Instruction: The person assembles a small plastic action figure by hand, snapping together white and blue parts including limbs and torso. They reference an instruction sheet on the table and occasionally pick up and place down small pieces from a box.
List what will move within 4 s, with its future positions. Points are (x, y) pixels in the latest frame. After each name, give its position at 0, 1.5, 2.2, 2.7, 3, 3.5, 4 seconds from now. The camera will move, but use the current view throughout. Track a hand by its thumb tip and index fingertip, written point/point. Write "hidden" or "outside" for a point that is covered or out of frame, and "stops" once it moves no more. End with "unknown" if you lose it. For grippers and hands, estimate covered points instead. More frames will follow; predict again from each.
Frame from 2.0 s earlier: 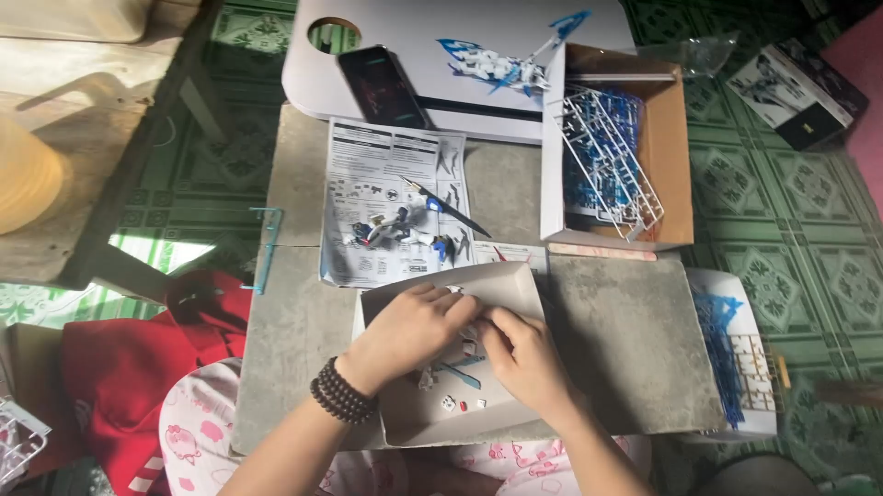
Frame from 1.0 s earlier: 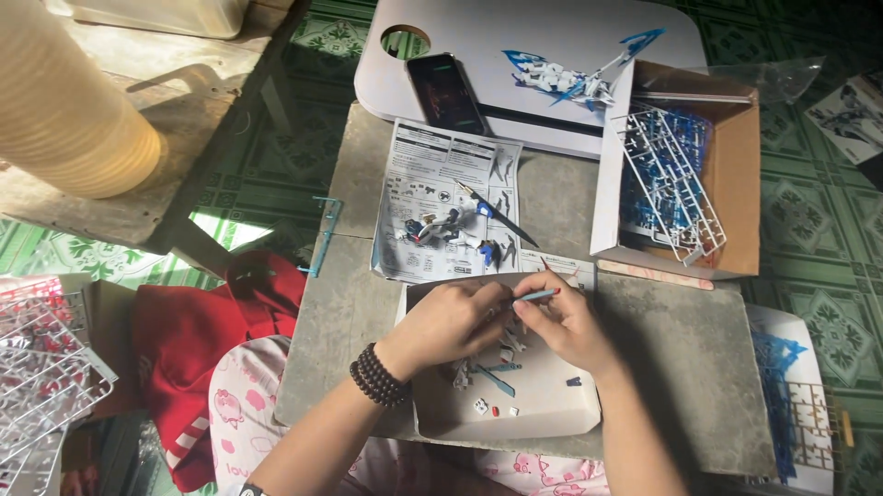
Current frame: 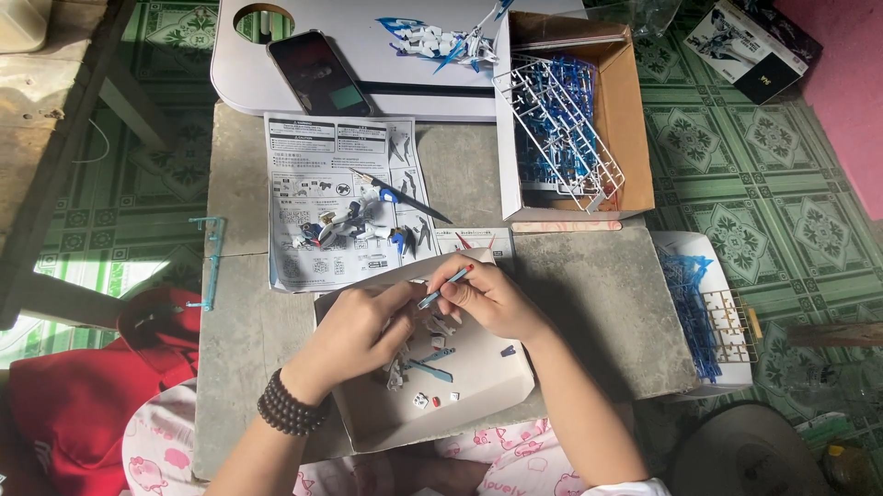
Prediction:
left hand: (410, 310)/(414, 307) (419, 312)/(413, 318) (418, 317)/(408, 325) (424, 319)/(406, 329) (425, 324)/(405, 327) (424, 316)/(418, 318) (421, 310)/(413, 321)
right hand: (440, 284)/(431, 290) (441, 282)/(429, 288) (430, 302)/(426, 296) (429, 307)/(429, 306) (428, 304)/(428, 307) (441, 288)/(439, 287) (445, 288)/(445, 286)

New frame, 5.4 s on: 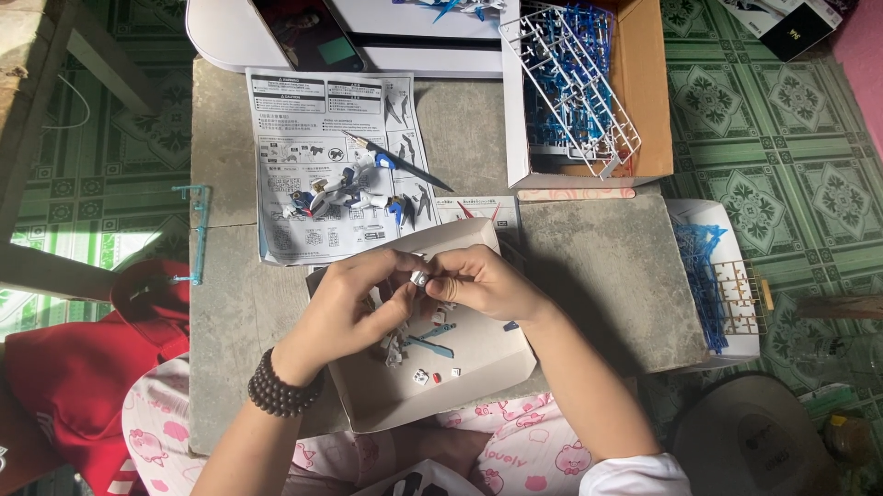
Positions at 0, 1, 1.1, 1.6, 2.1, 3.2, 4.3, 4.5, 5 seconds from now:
long light-blue blade part: (429, 270) (425, 274) (426, 268) (413, 251) (405, 247) (423, 253) (428, 241) (431, 242) (422, 256)
small white connector piece: (418, 278) (415, 280) (417, 269) (405, 246) (398, 243) hidden hidden hidden (416, 254)
left hand: (412, 288)/(420, 274) (407, 302)/(420, 274) (413, 289)/(421, 263) (408, 259)/(397, 244) (395, 254)/(404, 243) (416, 266)/(412, 254) (407, 275)/(408, 276) (408, 278)/(407, 272) (409, 260)/(416, 273)
right hand: (426, 287)/(426, 300) (425, 291)/(421, 307) (426, 274)/(427, 294) (432, 256)/(412, 241) (420, 253)/(403, 237) (427, 256)/(426, 259) (442, 238)/(430, 251) (443, 240)/(431, 258) (433, 248)/(434, 272)

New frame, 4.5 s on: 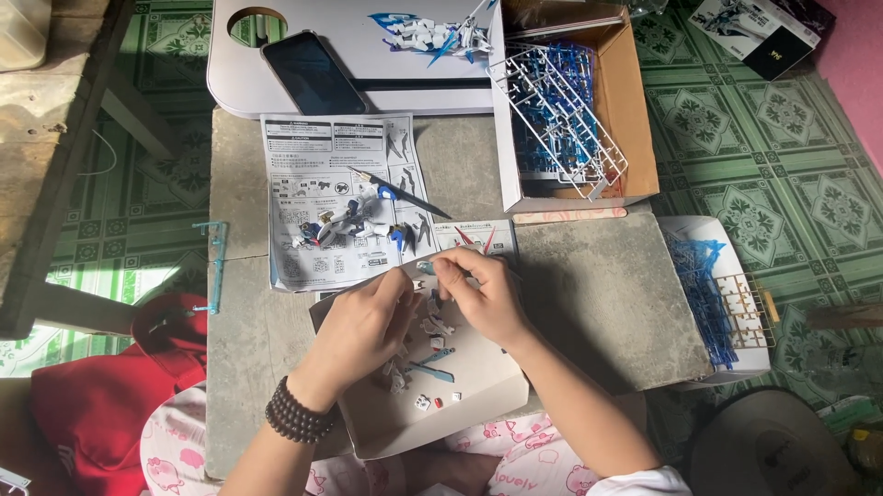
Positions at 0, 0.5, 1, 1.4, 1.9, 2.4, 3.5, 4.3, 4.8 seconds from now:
long light-blue blade part: (426, 266) (418, 280) (421, 288) (427, 292) hidden hidden (427, 271) (430, 268) (422, 264)
left hand: (407, 301)/(406, 296) (404, 283)/(413, 295) (406, 284)/(408, 318) (412, 293)/(412, 309) (413, 325)/(395, 332) (416, 324)/(401, 326) (423, 302)/(416, 293) (418, 299)/(417, 308) (411, 311)/(408, 339)
right hand: (437, 263)/(427, 281) (428, 272)/(431, 295) (428, 279)/(426, 293) (427, 290)/(426, 288) (430, 298)/(426, 311) (434, 294)/(434, 311) (431, 291)/(437, 307) (436, 286)/(450, 314) (434, 287)/(441, 321)

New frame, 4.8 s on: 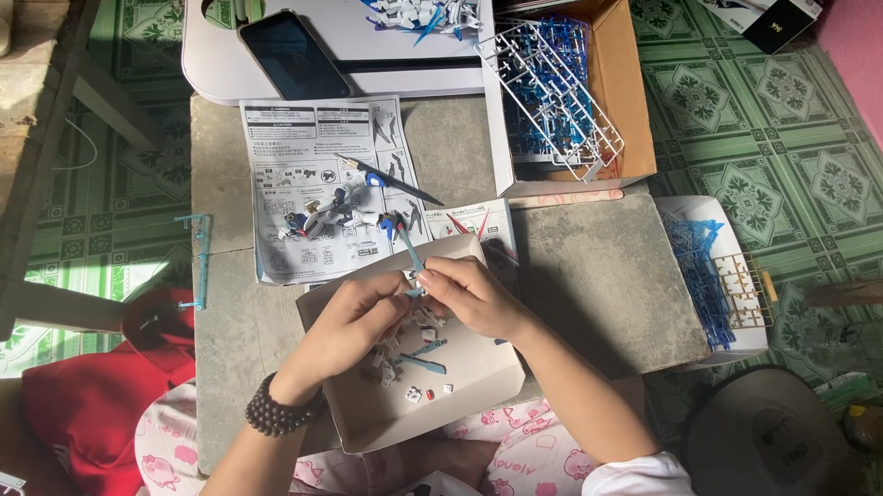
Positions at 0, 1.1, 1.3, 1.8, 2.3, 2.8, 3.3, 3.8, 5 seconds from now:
long light-blue blade part: (411, 252) (410, 246) (411, 249) (409, 256) (418, 265) (415, 268) (418, 270) (414, 281) (407, 287)
small white connector piece: (413, 278) hidden hidden (420, 255) (429, 263) (426, 265) (428, 266) (427, 280) (402, 276)
left hand: (401, 300)/(398, 329) (405, 309)/(397, 340) (410, 317)/(405, 317) (397, 261)/(394, 270) (404, 277)/(405, 284) (406, 276)/(409, 286) (408, 273)/(413, 296) (399, 277)/(392, 308) (391, 294)/(407, 320)
right hand: (424, 275)/(432, 309) (423, 276)/(437, 291) (425, 273)/(425, 286) (420, 272)/(415, 247) (426, 271)/(419, 282) (428, 279)/(426, 294) (424, 283)/(429, 299) (427, 290)/(439, 311) (428, 289)/(414, 293)

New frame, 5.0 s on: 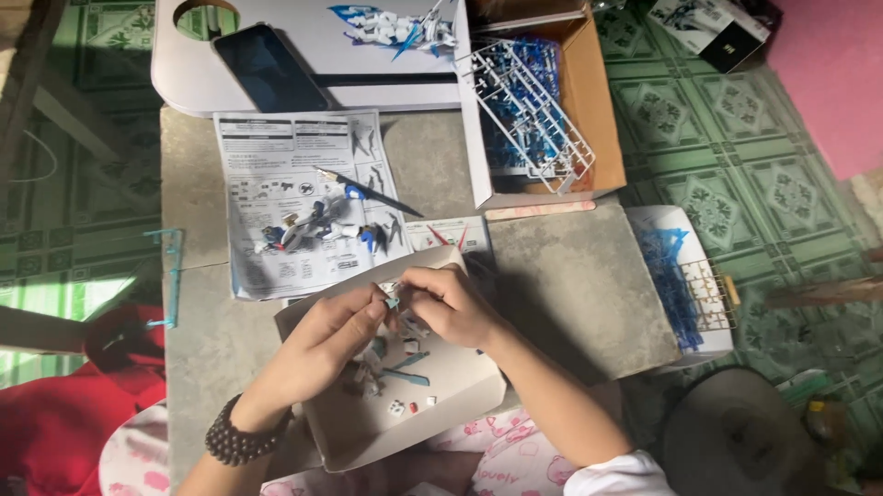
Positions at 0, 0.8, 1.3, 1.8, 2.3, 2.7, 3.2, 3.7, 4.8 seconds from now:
long light-blue blade part: (393, 300) (409, 274) (427, 279) (424, 288) (444, 271) (443, 266) (449, 260) (444, 266) hidden
left hand: (377, 308)/(394, 334) (374, 278)/(396, 301) (390, 295)/(394, 302) (387, 307)/(393, 314) (387, 312)/(391, 319) (391, 316)/(389, 313) (385, 319)/(390, 320) (376, 351)/(371, 336) (389, 324)/(380, 332)
right hand: (414, 301)/(400, 305) (419, 273)/(414, 270) (411, 284)/(411, 289) (403, 288)/(412, 315) (425, 266)/(434, 296) (422, 263)/(430, 289) (425, 258)/(416, 276) (416, 262)/(412, 282) (399, 296)/(405, 315)

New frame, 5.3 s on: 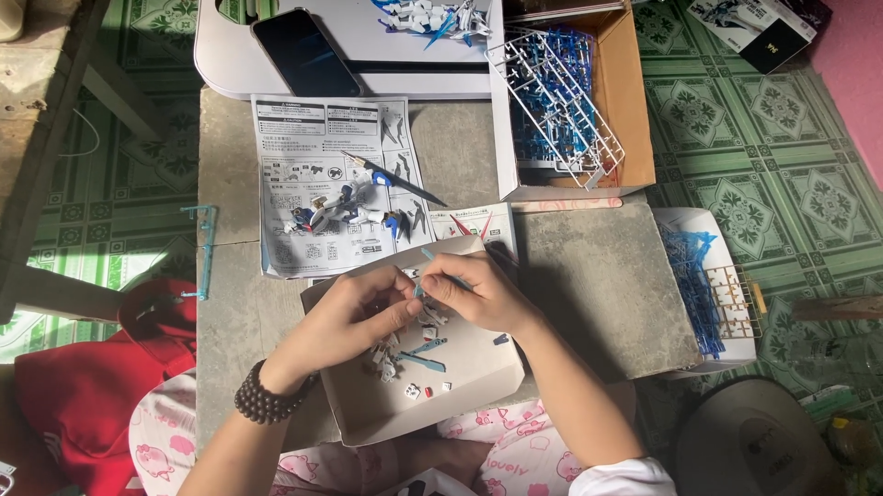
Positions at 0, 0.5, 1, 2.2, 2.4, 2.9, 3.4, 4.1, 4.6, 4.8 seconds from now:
long light-blue blade part: (440, 266) (452, 271) (460, 277) (457, 275) (458, 275) (458, 277) (475, 244) (484, 233) (491, 235) (490, 240)
small light-blue piece: (418, 291) (416, 281) (417, 281) (419, 291) (419, 293) (421, 293) (436, 245) (444, 235) stops
black hobby knife: (396, 179) (396, 179) (396, 179) (396, 179) (396, 179) (396, 179) (396, 179) (381, 155) (370, 137) hidden
left hand: (415, 308)/(406, 308) (405, 284)/(404, 310) (407, 286)/(402, 325) (409, 305)/(407, 327) (408, 305)/(407, 330) (412, 309)/(406, 333) (334, 216)/(341, 199) (386, 153)/(364, 156) (337, 91)/(322, 38) (387, 217)/(393, 204)
right hand: (427, 278)/(429, 297) (422, 288)/(413, 271) (426, 277)/(411, 276) (427, 282)/(418, 285) (428, 279)/(417, 285) (429, 285)/(419, 290) (449, 238)/(437, 239) (460, 228)/(447, 229) (462, 235)/(451, 231) (448, 234)/(445, 232)

